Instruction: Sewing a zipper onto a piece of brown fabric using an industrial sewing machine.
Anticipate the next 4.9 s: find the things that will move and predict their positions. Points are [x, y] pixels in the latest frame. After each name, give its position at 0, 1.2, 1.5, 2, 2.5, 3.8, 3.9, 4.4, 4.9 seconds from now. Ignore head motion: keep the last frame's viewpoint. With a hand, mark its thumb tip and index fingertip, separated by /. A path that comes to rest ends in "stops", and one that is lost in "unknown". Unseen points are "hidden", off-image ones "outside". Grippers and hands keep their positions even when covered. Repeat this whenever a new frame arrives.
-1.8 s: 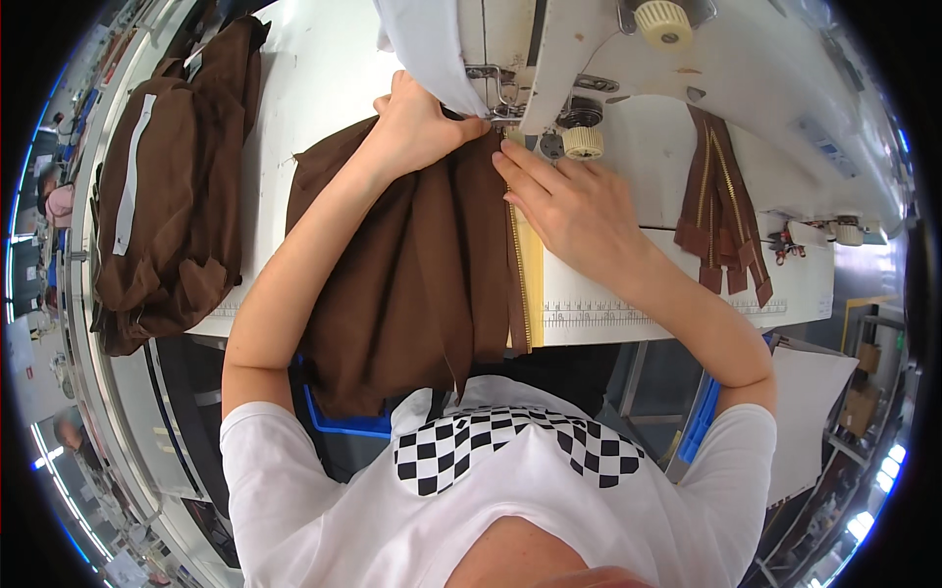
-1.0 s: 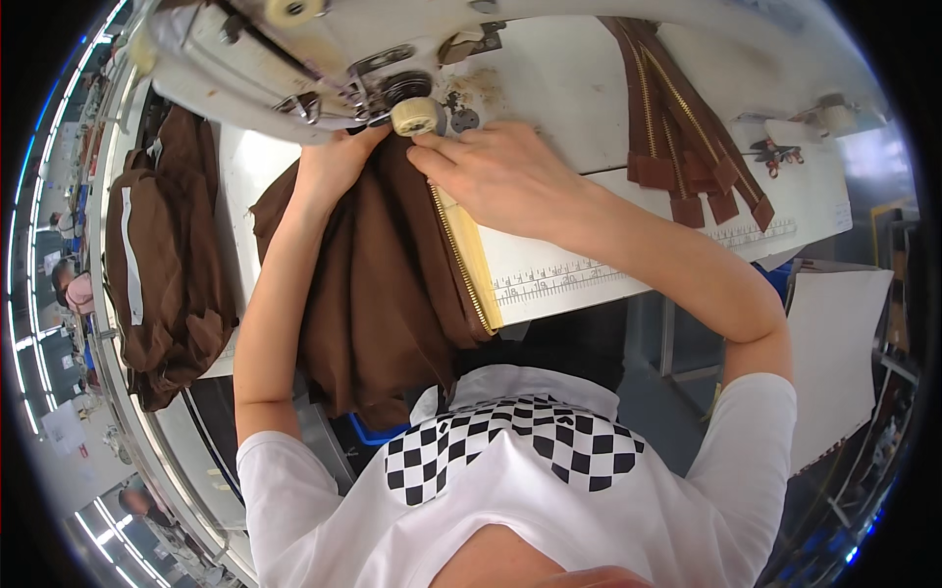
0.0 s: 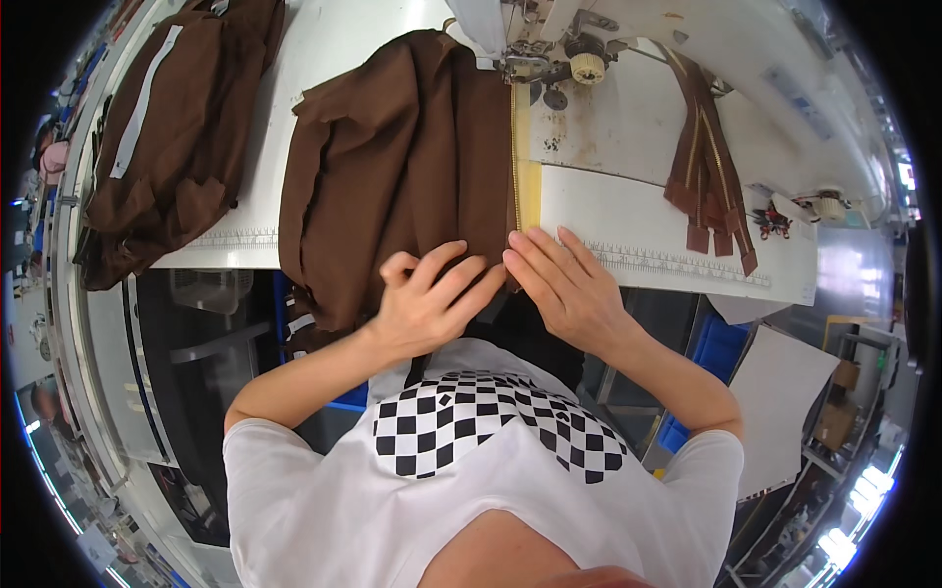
brown fabric piece with white stripes: [397, 169] [405, 111] [390, 79] [387, 57] [384, 55] [364, 20] [363, 22] [383, 35] [324, 119]
brown zipper with gold teeth: [512, 176] [511, 180] [510, 176] [505, 179] [507, 177] [502, 189] [497, 183] [503, 176] [499, 192]
left hand: [469, 286]/[486, 261] [471, 219]/[481, 212] [478, 173]/[480, 167] [480, 125]/[486, 121] [473, 127]/[492, 120] [441, 82]/[484, 72] [446, 83]/[486, 70] outside [394, 192]/[394, 179]
right hand: [532, 285]/[511, 255] [525, 247]/[514, 232] [529, 209]/[517, 193] [529, 177]/[519, 157] [529, 174]/[519, 157] [510, 157]/[509, 117] [512, 159]/[507, 116] [517, 157]/[511, 126] [479, 166]/[460, 139]

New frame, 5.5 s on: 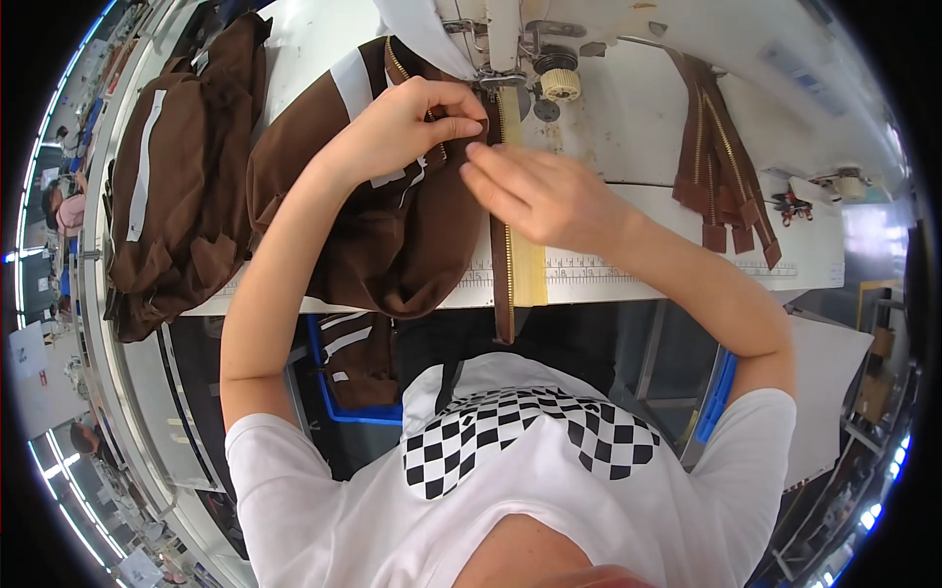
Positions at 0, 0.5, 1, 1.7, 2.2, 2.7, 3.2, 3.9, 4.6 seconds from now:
brown fabric piece with white stripes: [368, 198] [367, 183] [366, 185] [365, 161] [364, 176] [363, 175] [367, 169] [362, 174] [363, 153]
left hand: [477, 128]/[479, 118] [463, 138]/[475, 128] [454, 143]/[481, 128] [460, 127]/[481, 115] [469, 131]/[463, 121] [468, 122]/[465, 108] [464, 125]/[469, 107] stops
right hand: [502, 200]/[482, 181] [506, 191]/[499, 172] [512, 188]/[505, 170] [510, 158]/[498, 137] [515, 171]/[496, 148] [515, 171]/[491, 146] [510, 169]/[504, 153] [512, 172]/[502, 156] [603, 70]/[616, 71]

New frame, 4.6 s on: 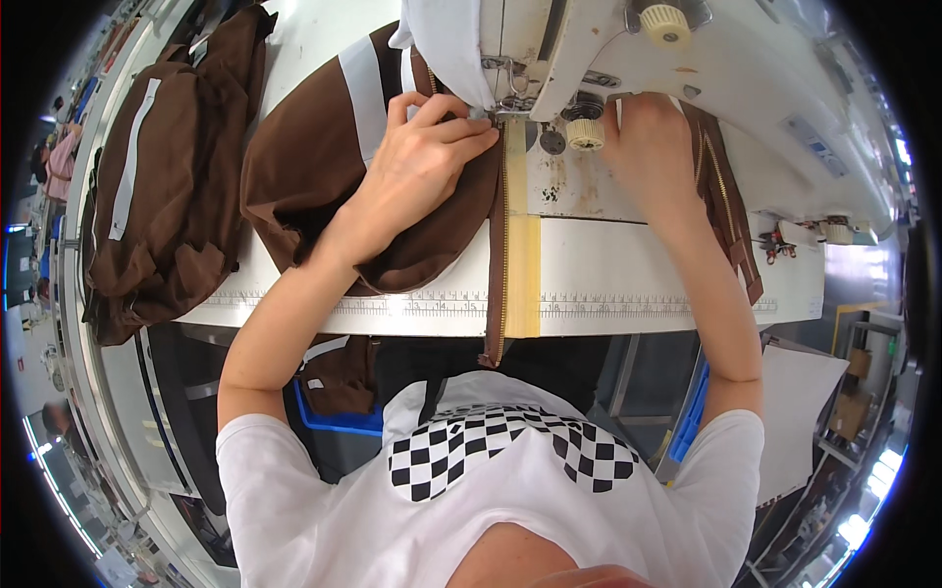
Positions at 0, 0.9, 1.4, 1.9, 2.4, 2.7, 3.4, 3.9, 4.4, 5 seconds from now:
brown fabric piece with white stripes: [361, 169] [371, 171] [367, 191] [375, 179] [366, 138] [361, 100] [344, 104] [342, 89] [351, 91] [325, 96]
brown zipper with gold teeth: [497, 243] [497, 243] [507, 230] [506, 215] [506, 174] [503, 156] [500, 142] [499, 140] [501, 130] [446, 90]
left hand: [460, 151]/[488, 131] [408, 303]/[413, 283] [450, 359]/[467, 343] [469, 325]/[477, 312] [480, 237]/[490, 224] [483, 192]/[488, 182] [478, 168]/[490, 158] [472, 158]/[487, 146] [478, 153]/[492, 142] [409, 139]/[410, 126]
right hand: [611, 105]/[623, 107] [559, 256]/[568, 213] [526, 360]/[511, 343] [525, 328]/[518, 312] [529, 252]/[524, 239] [525, 210]/[520, 200] [545, 185]/[524, 166] [551, 170]/[529, 163] [540, 162]/[524, 152] [494, 214]/[470, 188]

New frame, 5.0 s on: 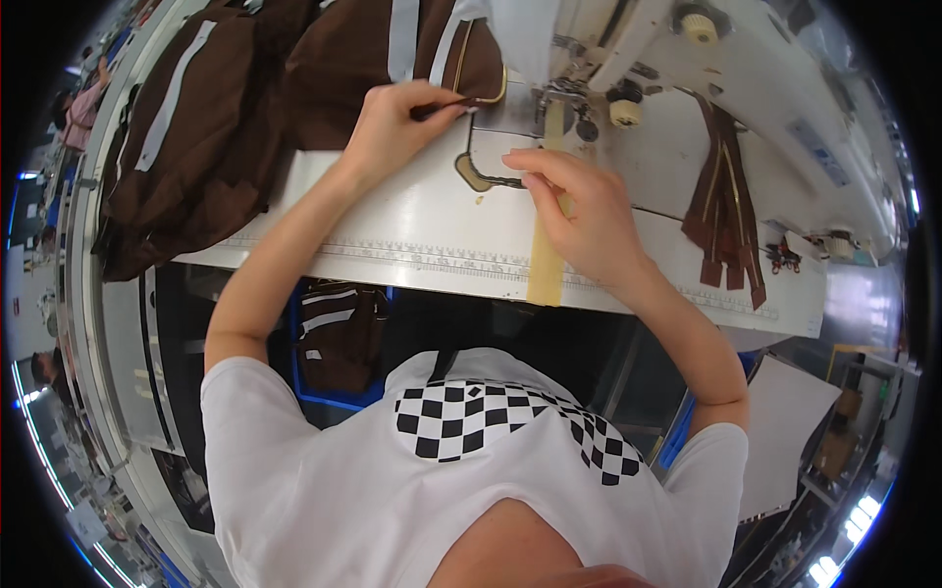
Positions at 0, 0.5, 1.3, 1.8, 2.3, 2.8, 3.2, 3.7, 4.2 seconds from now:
brown fabric piece with white stripes: [383, 59] [395, 156] [330, 373] stops
brown zipper with gold teeth: [493, 73] [498, 149] hidden hidden hidden hidden hidden hidden hidden
second brown zipper with gold teeth: hidden hidden [712, 186] [639, 172] [622, 179] [521, 300] [489, 313] [453, 326] [452, 284]
second brown fabric piece with white stripes: [199, 125] [199, 125] [199, 125] [199, 125] [199, 125] [199, 125] [199, 125] [203, 129] [240, 114]
left hand: [457, 110]/[459, 99] [356, 123]/[342, 86] [327, 345]/[336, 334] [667, 137]/[666, 133] [576, 237]/[591, 195] [487, 276]/[479, 276] [465, 323]/[452, 314] [95, 181]/[100, 210] [296, 152]/[273, 151]
right hand: [531, 184]/[513, 158] [472, 232]/[468, 231] [723, 180]/[730, 183] [688, 183]/[690, 173] [628, 121]/[638, 111] [523, 347]/[523, 338] [450, 345]/[453, 315] [473, 323]/[459, 294] [419, 197]/[411, 230]

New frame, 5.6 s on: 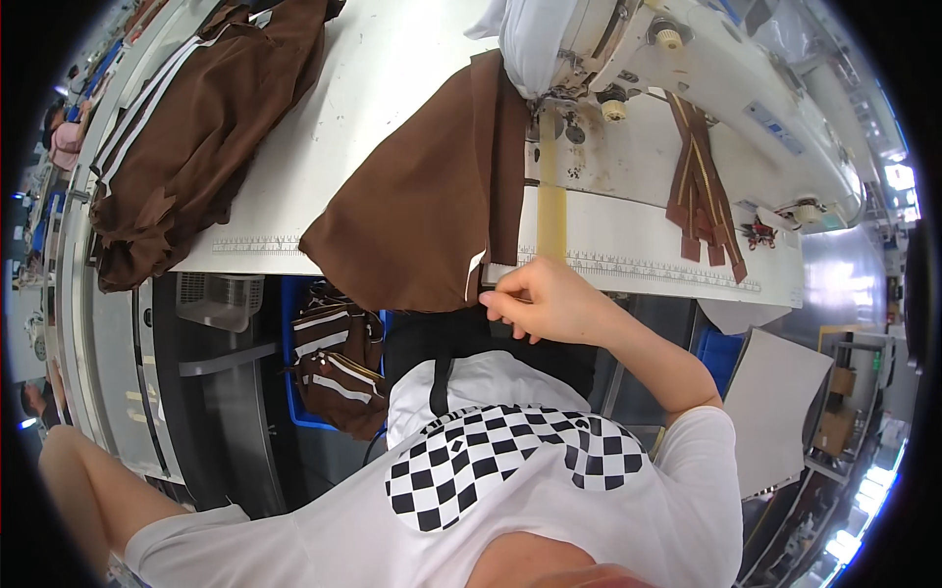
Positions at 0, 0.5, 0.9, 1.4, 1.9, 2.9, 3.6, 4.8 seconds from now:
second brown fabric piece with white stripes: [434, 206] [412, 196] [404, 231] [391, 268] [378, 235] [438, 268] [423, 270] [416, 255]
right hand: [488, 297]/[498, 316] [442, 242]/[462, 227] [469, 281]/[469, 276] [460, 313]/[479, 271] [440, 298]/[467, 301] [545, 138]/[540, 142] [544, 168]/[542, 139] [612, 155]/[611, 129]

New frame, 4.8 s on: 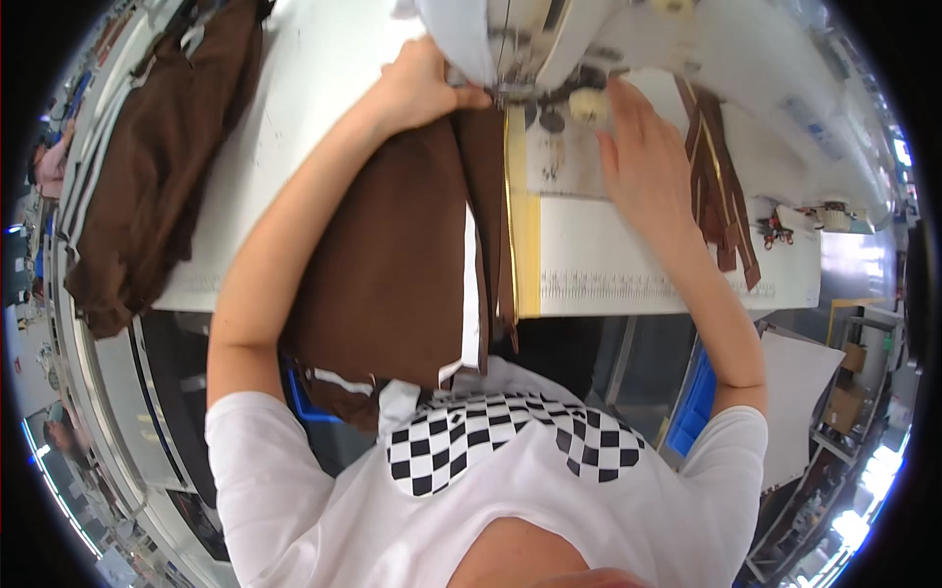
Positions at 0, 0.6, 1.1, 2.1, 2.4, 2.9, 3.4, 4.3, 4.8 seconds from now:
second brown zipper with gold teeth: [508, 228] [511, 247] [508, 242] [510, 208] [506, 201] [511, 210] [512, 204] [514, 198] [525, 212]
second brown fabric piece with white stripes: [397, 250] [406, 230] [372, 206] [389, 135] [368, 103] [362, 95] [363, 91] [345, 69] [336, 61]
left hand: [470, 102]/[470, 77] [457, 313]/[464, 303] [433, 309]/[450, 296] [474, 220]/[481, 208] [472, 174]/[483, 162] [471, 151]/[487, 140] [469, 148]/[492, 138] [458, 149]/[473, 134] [446, 100]/[483, 85]
right hand: [607, 140]/[604, 108] [520, 317]/[514, 306] [529, 325]/[514, 309] [530, 249]/[515, 232] [529, 212]/[514, 195] [529, 211]/[514, 190] [528, 204]/[512, 185] [509, 177]/[521, 162] [511, 172]/[508, 138]

